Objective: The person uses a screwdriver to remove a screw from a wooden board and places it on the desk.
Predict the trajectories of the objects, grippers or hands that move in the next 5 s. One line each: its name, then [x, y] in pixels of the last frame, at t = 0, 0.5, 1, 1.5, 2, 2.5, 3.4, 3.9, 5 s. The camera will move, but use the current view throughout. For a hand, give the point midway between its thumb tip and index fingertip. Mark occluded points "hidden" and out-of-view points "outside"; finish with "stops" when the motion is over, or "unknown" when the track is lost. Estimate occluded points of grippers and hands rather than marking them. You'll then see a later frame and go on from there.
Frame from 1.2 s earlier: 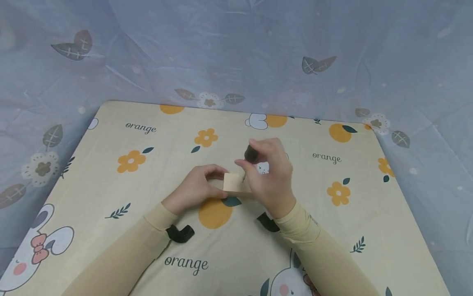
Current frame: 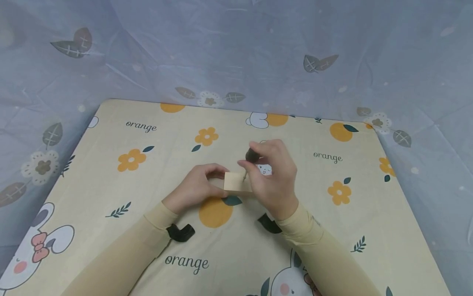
right hand: [245, 153] [248, 147] [246, 150] [247, 148] [241, 153] [242, 151] [242, 150] [244, 147] [253, 141]

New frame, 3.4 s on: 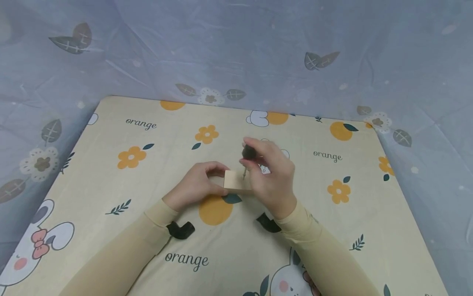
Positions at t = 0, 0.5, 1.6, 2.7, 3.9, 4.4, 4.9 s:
black-handled screwdriver: [248, 156] [248, 155] [256, 152] [285, 150] [282, 166] stops
left hand: [230, 182] [230, 182] [229, 182] [242, 173] [246, 178] [244, 175] [242, 183]
right hand: [243, 148] [245, 146] [255, 140] [284, 132] [280, 154] stops

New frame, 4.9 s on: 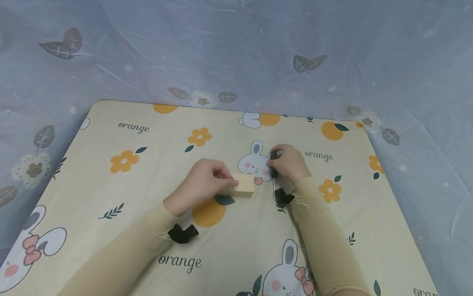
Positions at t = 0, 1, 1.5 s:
left hand: [233, 184] [236, 226] [236, 225]

